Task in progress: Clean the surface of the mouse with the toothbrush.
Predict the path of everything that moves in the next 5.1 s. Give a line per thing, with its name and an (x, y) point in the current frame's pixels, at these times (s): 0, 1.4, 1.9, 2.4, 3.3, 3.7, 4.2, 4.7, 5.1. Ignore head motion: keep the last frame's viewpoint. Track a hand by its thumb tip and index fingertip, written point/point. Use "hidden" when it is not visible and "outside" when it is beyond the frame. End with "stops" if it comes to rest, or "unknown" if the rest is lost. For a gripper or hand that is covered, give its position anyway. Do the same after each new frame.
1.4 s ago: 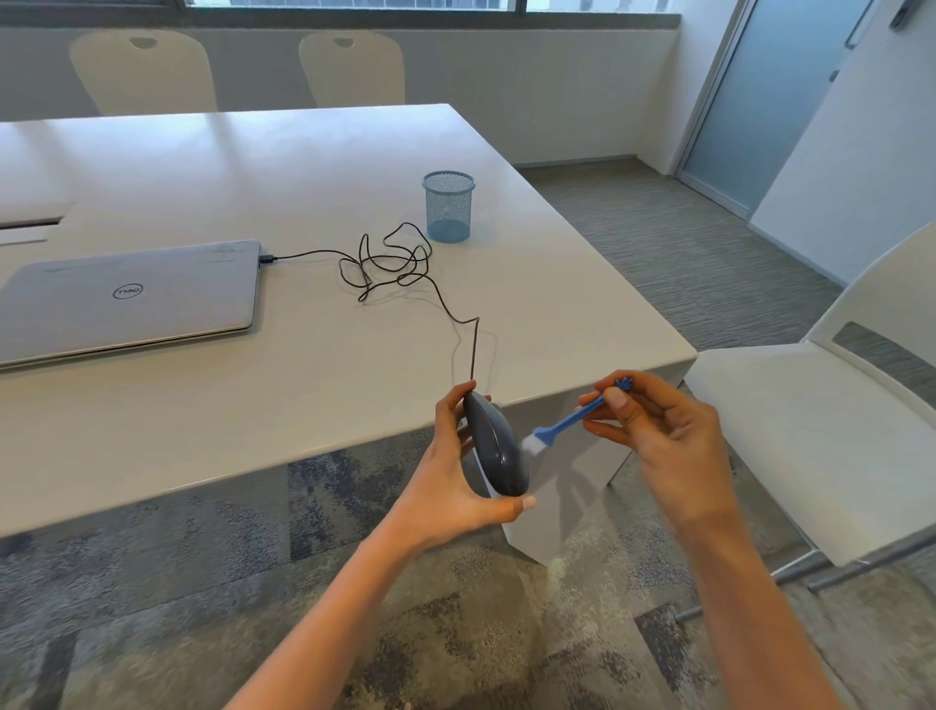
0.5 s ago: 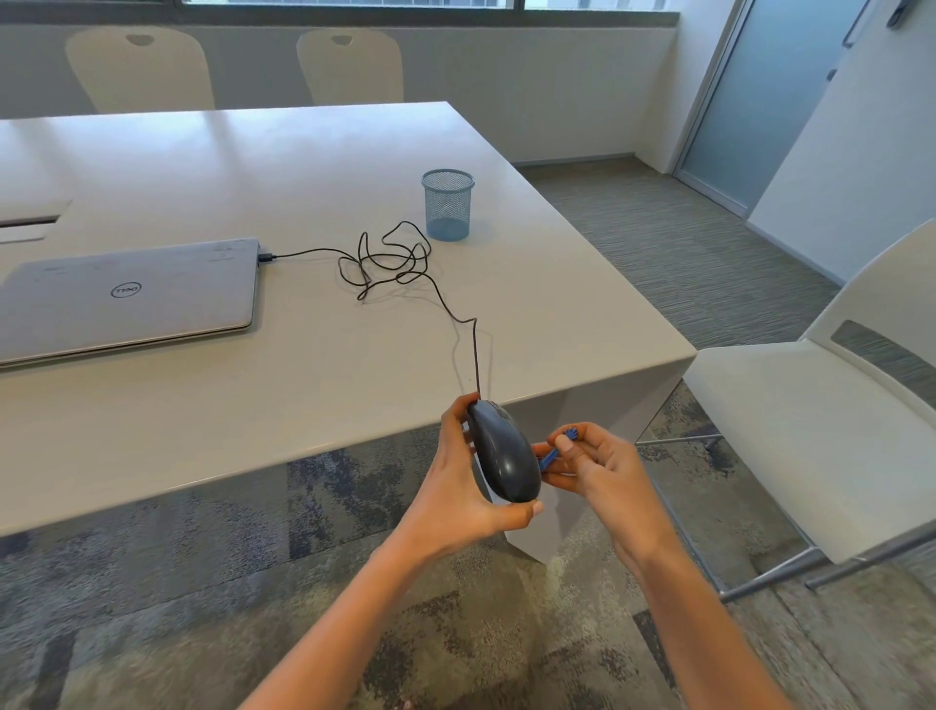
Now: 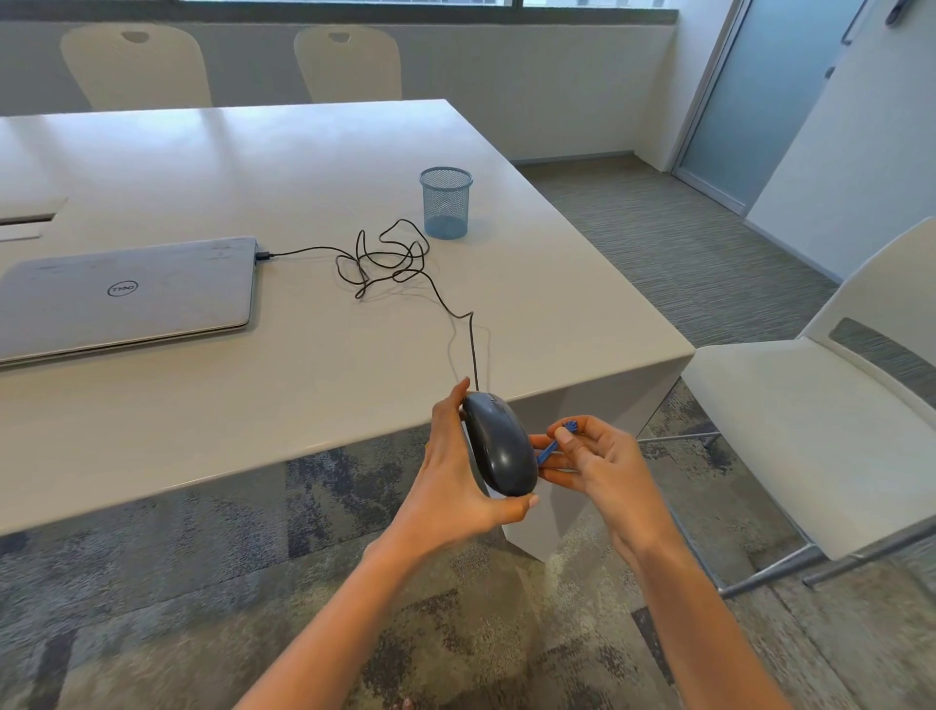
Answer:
black wired mouse: (500, 444) (486, 437) (507, 437) (504, 426) (511, 414) (508, 413) (501, 406) (466, 372) (411, 344)
blue toothbrush: (550, 449) (521, 441) (512, 370) (536, 396) (564, 373) (544, 373) (495, 356) (504, 345) (484, 300)
left hand: (538, 503)/(472, 381) (520, 500)/(465, 384) (537, 499)/(486, 379) (533, 485)/(479, 373) (538, 472)/(485, 359) (536, 472)/(483, 358) (528, 460)/(479, 347) (493, 427)/(443, 317) (437, 397)/(384, 294)
right hand: (558, 430)/(545, 439) (547, 425)/(529, 419) (535, 375)/(521, 362) (565, 377)/(549, 369) (586, 380)/(570, 367) (582, 355)/(567, 345) (527, 369)/(514, 354) (564, 348)/(551, 333) (553, 312)/(543, 300)

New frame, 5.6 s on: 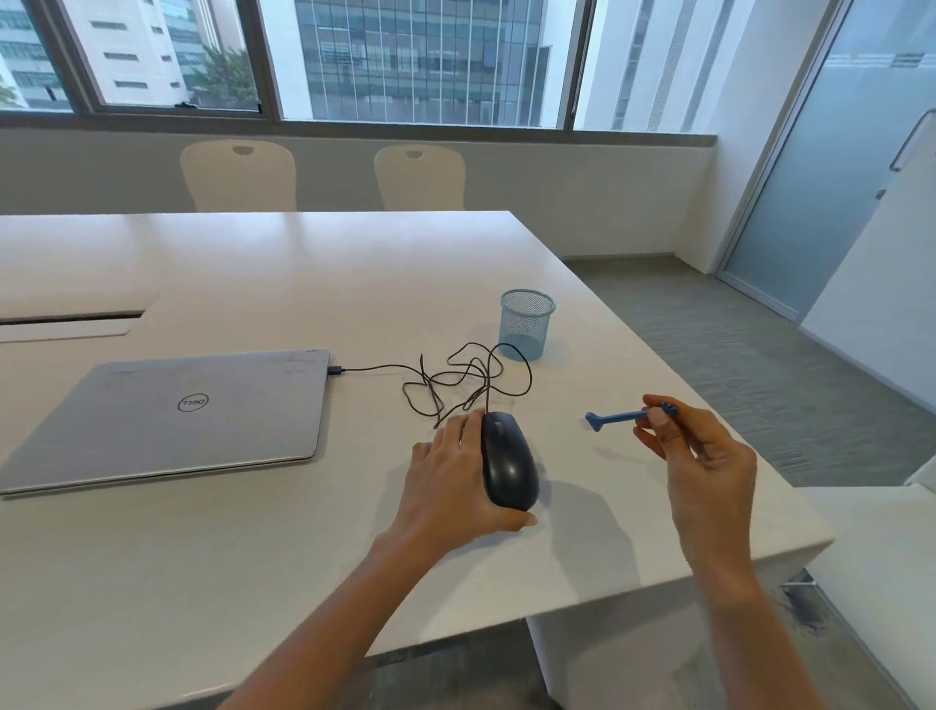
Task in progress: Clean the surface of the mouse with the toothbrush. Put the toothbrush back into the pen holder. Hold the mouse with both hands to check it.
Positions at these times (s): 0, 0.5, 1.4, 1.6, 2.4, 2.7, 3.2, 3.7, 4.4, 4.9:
black wired mouse: (509, 461) (530, 418) (536, 412) (535, 412) (538, 413) (539, 418) (541, 422) (542, 419) (535, 410) (526, 402)
blue toothbrush: (627, 416) (582, 292) (530, 308) (515, 311) stops
left hand: (541, 520)/(489, 409) (560, 457)/(509, 369) (568, 452)/(509, 368) (568, 452)/(509, 369) (570, 451)/(513, 373) (575, 455)/(513, 377) (574, 456)/(517, 377) (573, 452)/(518, 373) (570, 442)/(514, 365) (555, 434)/(502, 362)
right hand: (659, 413)/(653, 398) (603, 273)/(603, 264) (540, 274)/(538, 278) (541, 275)/(542, 273) (544, 358)/(543, 362) (546, 391)/(543, 400) (544, 402)/(542, 406) (542, 400)/(540, 403) (534, 393)/(532, 395) (523, 385)/(523, 393)

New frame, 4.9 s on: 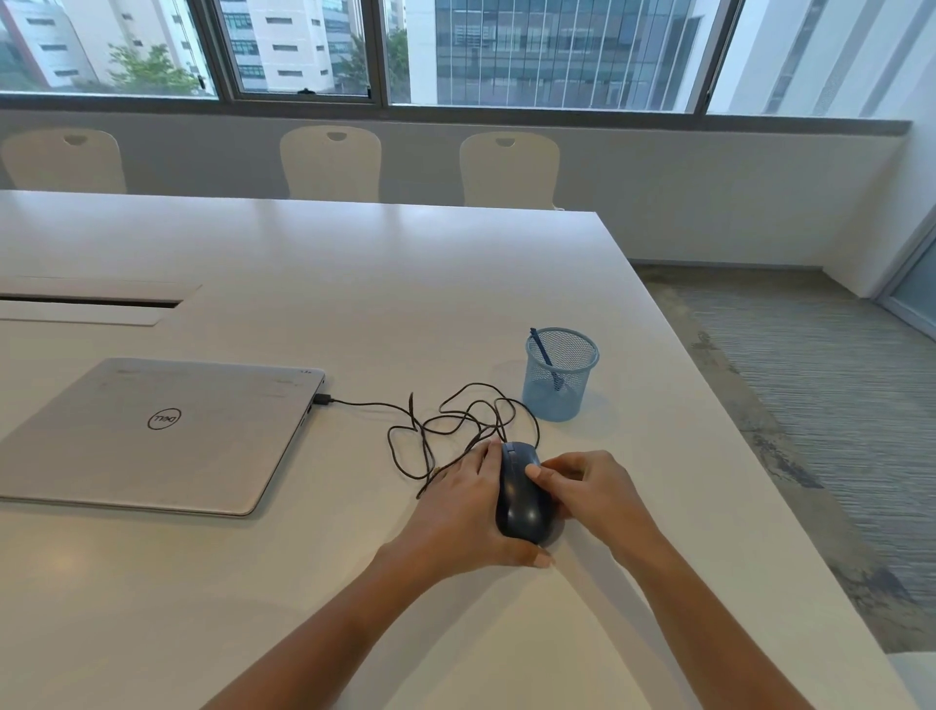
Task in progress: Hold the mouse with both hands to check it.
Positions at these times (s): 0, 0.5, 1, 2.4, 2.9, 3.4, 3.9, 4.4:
black wired mouse: (525, 493) (507, 478) (478, 453) (454, 453) (451, 460) (446, 467) stops
left hand: (549, 554)/(506, 431) (529, 536)/(481, 414) (504, 507)/(457, 396) (478, 507)/(439, 403) (471, 502)/(430, 413) (450, 502)/(428, 413) (448, 502)/(428, 415) (445, 495)/(427, 409)
right hand: (527, 467)/(528, 476) (509, 455)/(513, 461) (484, 431)/(487, 436) (457, 429)/(466, 447) (456, 434)/(466, 451) (455, 443)/(461, 456) (456, 442)/(460, 454) (461, 436)/(464, 453)

